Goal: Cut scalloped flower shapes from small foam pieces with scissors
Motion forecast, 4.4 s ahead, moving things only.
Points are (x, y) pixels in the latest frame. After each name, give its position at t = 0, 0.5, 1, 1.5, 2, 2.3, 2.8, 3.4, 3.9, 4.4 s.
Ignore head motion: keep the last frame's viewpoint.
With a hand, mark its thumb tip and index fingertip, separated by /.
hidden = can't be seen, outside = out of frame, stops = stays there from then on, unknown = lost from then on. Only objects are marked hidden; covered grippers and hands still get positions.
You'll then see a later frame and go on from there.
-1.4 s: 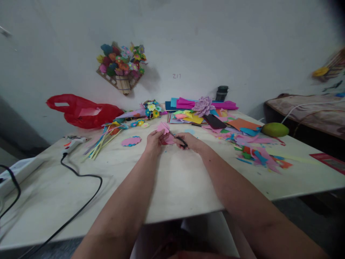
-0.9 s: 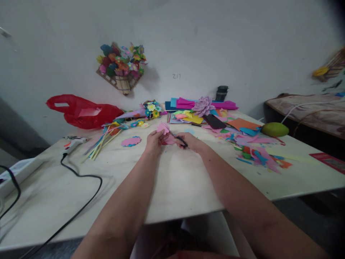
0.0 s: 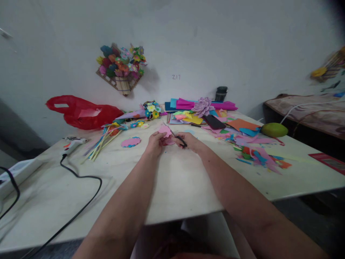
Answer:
black-handled scissors: (176, 137) (176, 138) (175, 136) (175, 136) (176, 136) (175, 136) (175, 136) (175, 136) (176, 135) (184, 128)
pink foam flower piece: (165, 132) (166, 134) (168, 135) (168, 135) (169, 134) (168, 135) (169, 134) (169, 134) (170, 135) (174, 137)
left hand: (167, 133)/(165, 132) (167, 131)/(164, 132) (168, 132)/(164, 134) (168, 131)/(163, 134) (168, 132)/(163, 135) (168, 132)/(164, 134) (169, 132)/(165, 134) (169, 132)/(165, 134) (169, 132)/(164, 134) (174, 136)/(169, 138)
right hand: (171, 139)/(172, 141) (171, 141)/(175, 143) (172, 139)/(176, 142) (171, 140)/(176, 142) (171, 140)/(176, 142) (171, 140)/(175, 142) (171, 140)/(175, 142) (170, 140)/(174, 142) (171, 139)/(175, 140) (177, 131)/(181, 129)

